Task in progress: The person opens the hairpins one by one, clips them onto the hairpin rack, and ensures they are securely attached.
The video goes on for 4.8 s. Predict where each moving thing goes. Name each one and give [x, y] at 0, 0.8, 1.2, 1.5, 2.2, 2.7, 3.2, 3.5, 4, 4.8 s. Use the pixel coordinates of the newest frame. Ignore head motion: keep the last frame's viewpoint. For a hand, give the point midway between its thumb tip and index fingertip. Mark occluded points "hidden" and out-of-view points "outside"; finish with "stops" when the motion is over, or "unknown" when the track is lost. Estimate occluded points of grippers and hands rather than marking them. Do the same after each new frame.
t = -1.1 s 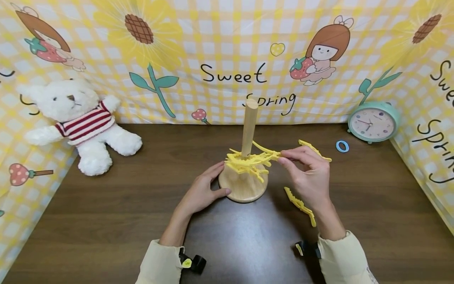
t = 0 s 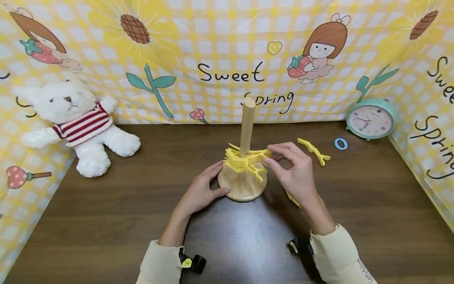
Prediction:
yellow hair clip: [294, 201] [294, 201] [294, 201] [294, 201] [299, 203] [299, 202] [292, 188] [291, 177] [291, 171] [299, 167]
right hand: [257, 154] [269, 159] [277, 171] [282, 179] [288, 199] [289, 203] [286, 189] [285, 179] [290, 176] [288, 173]

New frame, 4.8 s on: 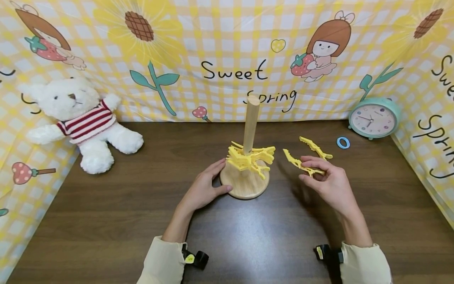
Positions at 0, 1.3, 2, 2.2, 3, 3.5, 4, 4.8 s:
yellow hair clip: [302, 165] [297, 149] [289, 146] [287, 143] [271, 150] [251, 154] [249, 154] hidden
right hand: [291, 171] [301, 153] [299, 147] [295, 146] [282, 151] [262, 154] [257, 153] [275, 143]

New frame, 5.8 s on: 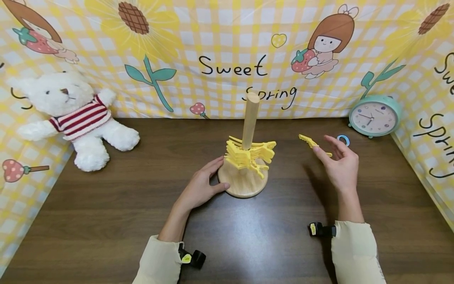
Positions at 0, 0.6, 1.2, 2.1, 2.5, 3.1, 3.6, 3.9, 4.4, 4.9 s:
yellow hair clip: [311, 144] [317, 146] [318, 146] [315, 135] [305, 133] [291, 132] [274, 136] [263, 140] [249, 144] hidden
right hand: [310, 142] [319, 148] [319, 154] [316, 144] [311, 141] [305, 137] [292, 143] [280, 146] [268, 151] unknown

